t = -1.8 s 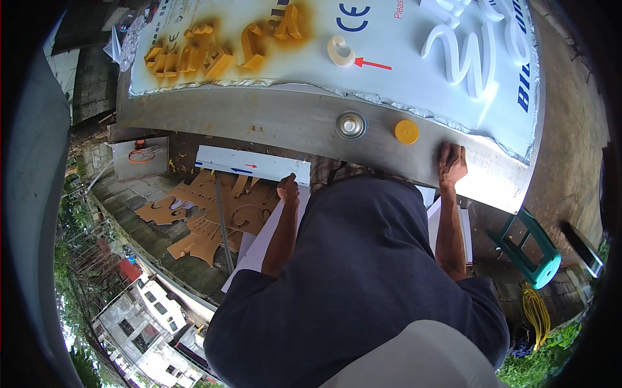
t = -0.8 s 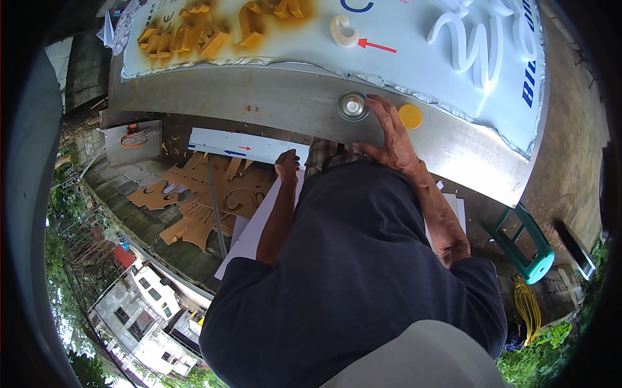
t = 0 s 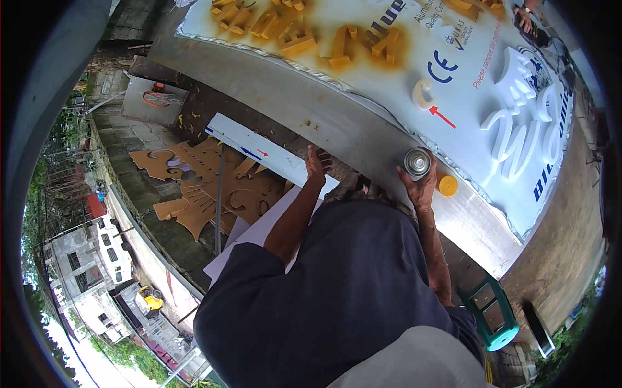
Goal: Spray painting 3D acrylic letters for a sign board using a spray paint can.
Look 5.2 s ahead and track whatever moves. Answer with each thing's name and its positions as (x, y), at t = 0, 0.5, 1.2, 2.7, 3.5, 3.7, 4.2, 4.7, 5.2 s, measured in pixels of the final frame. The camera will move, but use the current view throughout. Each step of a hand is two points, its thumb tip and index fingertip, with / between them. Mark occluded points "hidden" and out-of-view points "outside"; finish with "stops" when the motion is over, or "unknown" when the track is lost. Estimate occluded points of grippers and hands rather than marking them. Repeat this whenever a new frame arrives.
blue spray paint can: (417, 163) (408, 159) (396, 151) (402, 154) stops
left hand: (308, 143)/(325, 149) (318, 141)/(322, 143) (310, 135)/(317, 140) (313, 135)/(320, 140) stops
right hand: (400, 168)/(425, 149) (398, 172)/(415, 146) (391, 169)/(410, 140) (399, 169)/(406, 151) (401, 167)/(411, 147) stops

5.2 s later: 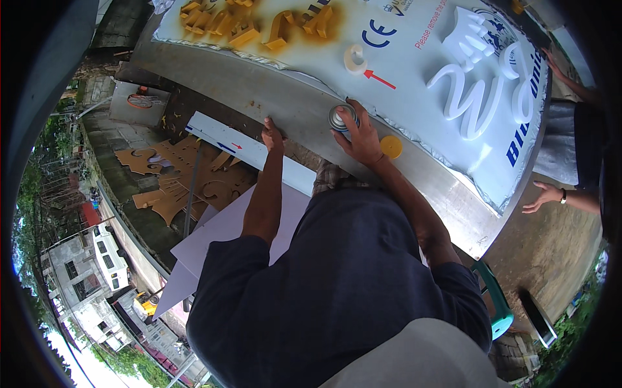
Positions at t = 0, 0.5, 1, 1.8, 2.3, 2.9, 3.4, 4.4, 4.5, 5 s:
blue spray paint can: (342, 118) (342, 118) (342, 118) (340, 119) (345, 112) (409, 135) (416, 90) (394, 118) (395, 117) (421, 110)
left hand: (265, 116)/(273, 120) (266, 115)/(273, 120) (264, 115)/(272, 120) (263, 115)/(272, 121) (260, 117)/(269, 119) (264, 119)/(274, 122) (274, 116)/(272, 118) (397, 164)/(367, 124) (396, 166)/(369, 125) (266, 135)/(260, 144)
right hand: (335, 132)/(336, 108) (335, 132)/(337, 108) (334, 131)/(338, 108) (332, 134)/(332, 109) (334, 130)/(341, 95) (425, 112)/(433, 67) (439, 62)/(439, 38) (397, 110)/(414, 64) (397, 107)/(416, 63) (465, 83)/(456, 58)

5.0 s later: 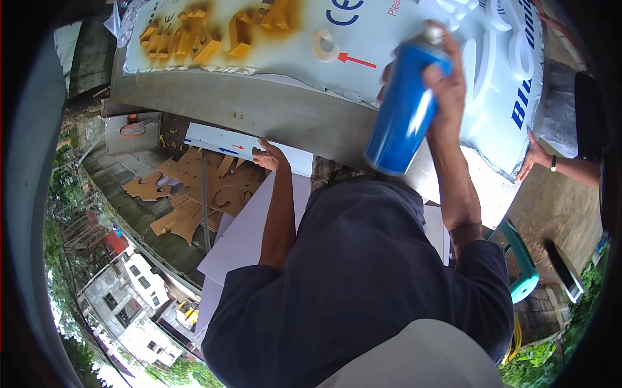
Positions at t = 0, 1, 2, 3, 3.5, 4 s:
blue spray paint can: (407, 105) (369, 42) (341, 49) (339, 45) (334, 33) (325, 33)
left hand: (259, 137)/(256, 146) (261, 142)/(273, 142) (261, 139)/(272, 147) (258, 141)/(273, 147) (259, 141)/(272, 148) (257, 144)/(268, 151)
right hand: (457, 67)/(442, 31) (352, 24)/outside (324, 33)/(340, 6) (324, 27)/(340, 3) (323, 13)/outside (314, 14)/outside

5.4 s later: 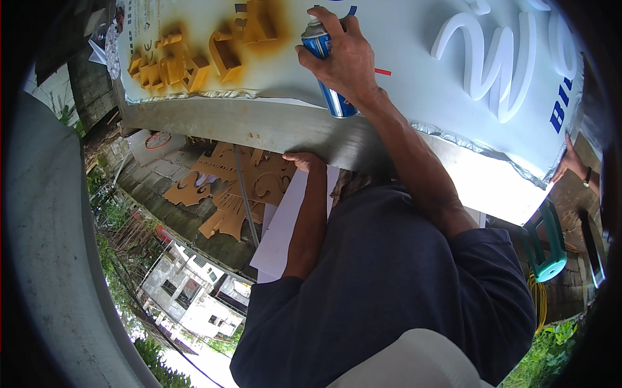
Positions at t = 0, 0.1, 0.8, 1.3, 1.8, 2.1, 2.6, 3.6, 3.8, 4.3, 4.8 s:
blue spray paint can: (328, 70) (333, 72) (420, 188) (413, 212) (403, 200) (408, 186) (409, 150) (379, 116) (359, 104) (338, 93) (333, 91)
small cream C-shaped acrylic letter: hidden hidden (332, 52) (332, 52) (332, 52) (331, 48) (313, 21) (332, 22) stops
left hand: (282, 153)/(296, 151) (286, 150)/(296, 151) (287, 138)/(302, 136) (310, 142)/(293, 133) (349, 79)/(307, 30) (348, 65)/(306, 25) (352, 26)/(302, 10) (352, 44)/(315, 4) (344, 57)/(305, 22) (245, 142)/(241, 151) (237, 130)/(242, 133)
right hand: (305, 50)/(314, 12) (310, 51)/(319, 14) (465, 164)/(505, 108) (413, 205)/(464, 155) (396, 192)/(453, 150) (401, 177)/(444, 132) (398, 136)/(449, 85) (363, 97)/(415, 58) (344, 81)/(382, 47) (320, 72)/(346, 42) (320, 68)/(344, 41)

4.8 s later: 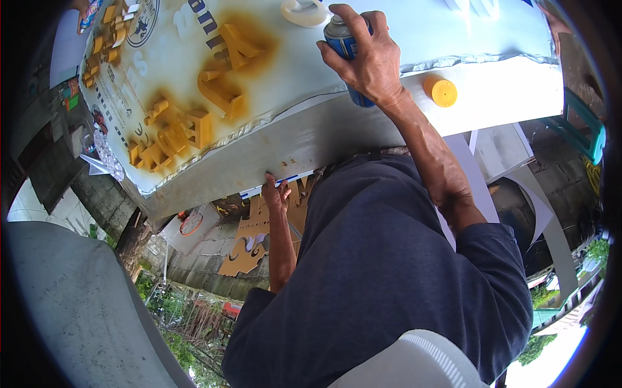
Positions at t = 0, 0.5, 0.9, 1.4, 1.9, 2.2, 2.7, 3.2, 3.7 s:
blue spray paint can: (350, 60) (348, 52) (435, 51) (371, 135) (367, 134) (368, 125) (375, 115) (372, 114) (363, 111)
left hand: (266, 172)/(272, 176) (266, 171)/(273, 176) (267, 172)/(274, 173) (255, 174)/(262, 166) (259, 160)/(273, 153) (261, 166)/(283, 155) (263, 172)/(263, 168) (244, 171)/(245, 164) (241, 178)/(250, 164)
right hand: (324, 48)/(333, 6) (324, 44)/(335, 2) (441, 27)/(469, 9) (359, 155)/(339, 115) (368, 148)/(350, 125) (370, 145)/(350, 115) (364, 130)/(369, 90) (360, 118)/(383, 74) (358, 114)/(383, 73)

